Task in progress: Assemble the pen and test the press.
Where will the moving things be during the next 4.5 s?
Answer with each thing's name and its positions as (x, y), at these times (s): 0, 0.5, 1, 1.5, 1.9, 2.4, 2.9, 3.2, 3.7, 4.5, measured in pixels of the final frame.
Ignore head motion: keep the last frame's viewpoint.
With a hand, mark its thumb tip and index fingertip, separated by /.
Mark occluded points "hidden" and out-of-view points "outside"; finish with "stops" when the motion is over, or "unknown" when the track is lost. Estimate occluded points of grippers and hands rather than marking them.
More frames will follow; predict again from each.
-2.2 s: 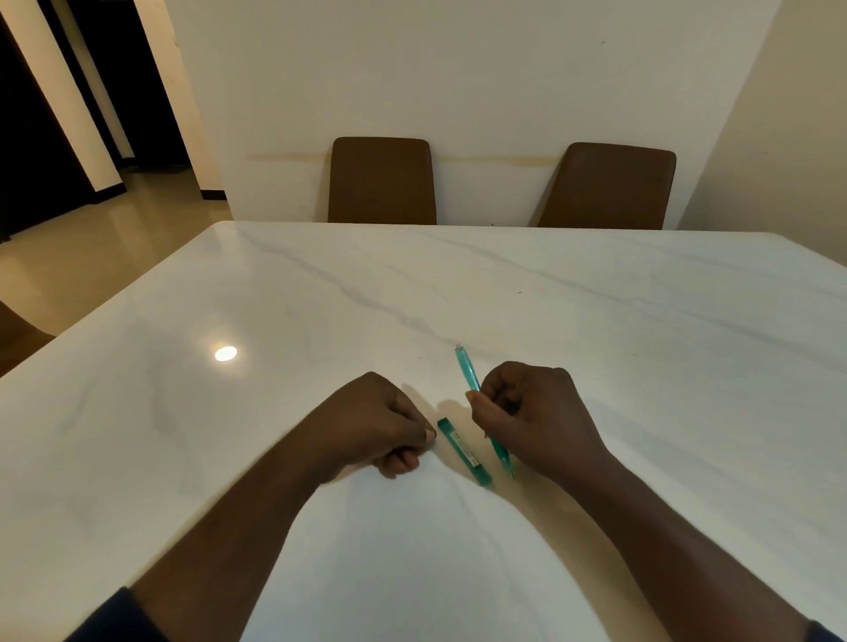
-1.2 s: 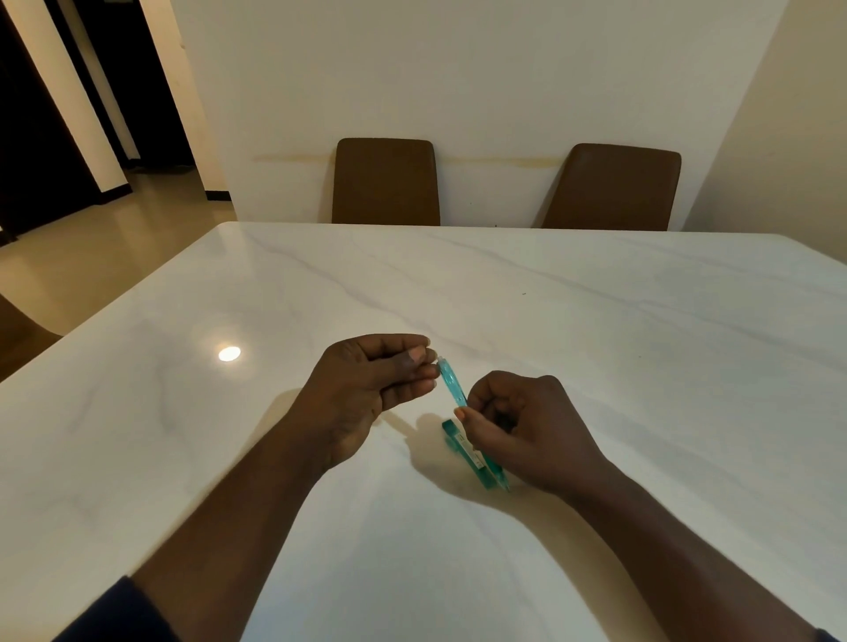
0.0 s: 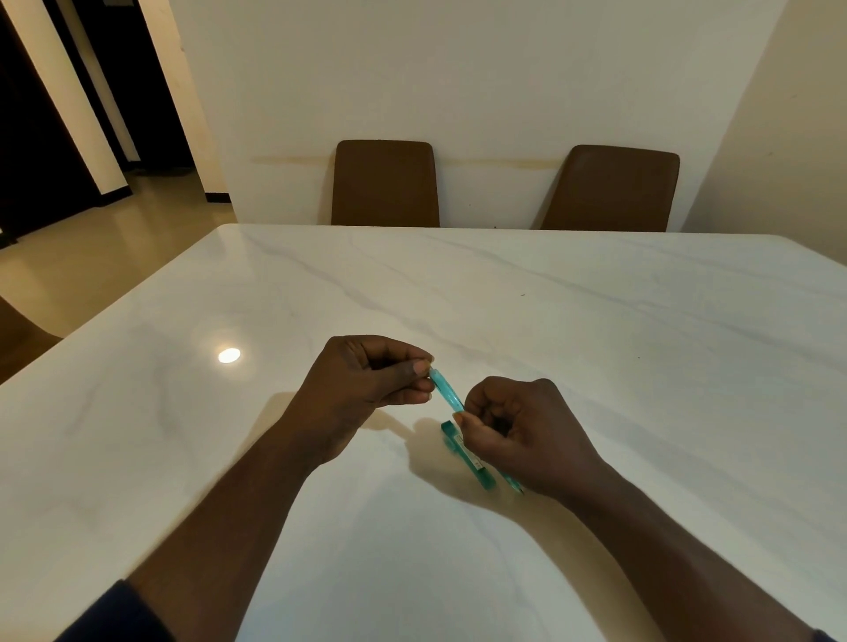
teal mechanical pen: (470, 425) (471, 427) (478, 415) (489, 407) (479, 410) (476, 409) (472, 417) (471, 415) (468, 415) (497, 377)
left hand: (421, 367)/(431, 360) (424, 370)/(436, 368) (427, 366)/(430, 358) (472, 451)/(449, 438) (435, 379)/(435, 371) (418, 356)/(426, 335) (418, 356)/(432, 336) (420, 358)/(434, 339) (424, 368)/(426, 357) (428, 339)/(441, 333)
right hand: (454, 419)/(462, 425) (454, 420)/(463, 427) (470, 392)/(472, 411) (481, 384)/(480, 406) (470, 388)/(471, 408) (467, 389)/(467, 408) (460, 401)/(465, 420) (459, 403)/(466, 423) (457, 408)/(463, 424) (495, 371)/(478, 372)

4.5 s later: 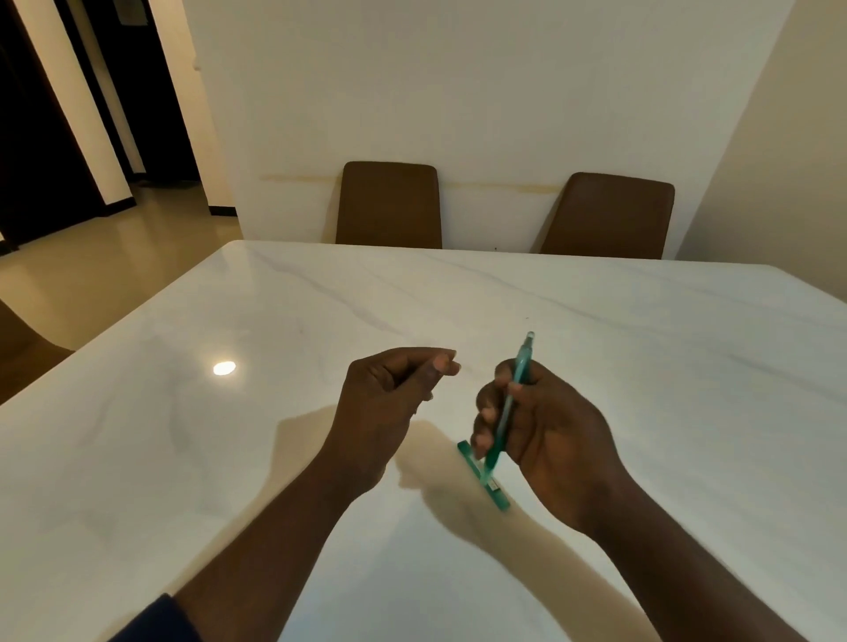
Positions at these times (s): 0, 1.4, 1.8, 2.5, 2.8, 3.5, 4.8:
teal mechanical pen: (510, 401) (537, 387) (540, 387) (547, 383) stops
left hand: (443, 362)/(455, 357) (474, 393)/(481, 404) (474, 395)/(480, 407) (474, 394)/(480, 408) (474, 394)/(480, 409) (478, 403)/(482, 414) (480, 402)/(481, 413)
right hand: (507, 395)/(491, 395) (541, 306)/(539, 375) (545, 305)/(542, 375) (556, 302)/(549, 372) (560, 300)/(555, 370) (546, 306)/(544, 379) (558, 302)/(549, 373)

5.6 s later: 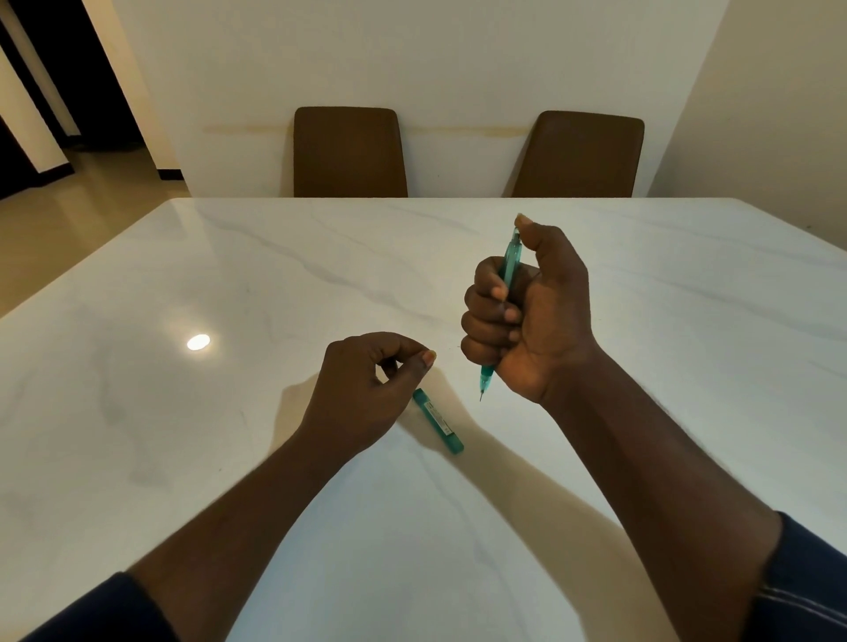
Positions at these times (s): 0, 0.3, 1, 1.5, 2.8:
teal mechanical pen: (502, 314) (499, 320) (476, 360) (455, 421) (441, 425)
green lead refill case: (438, 421) (438, 421) (422, 408) (418, 406) (411, 414)
left hand: (430, 349)/(431, 358) (448, 393)/(421, 372) (444, 438)/(431, 374) (436, 437)/(430, 374) (430, 407)/(406, 374)
right hand: (515, 225)/(500, 302) (534, 231)/(498, 295) (462, 324)/(454, 331) (425, 372)/(442, 352) (421, 385)/(432, 357)

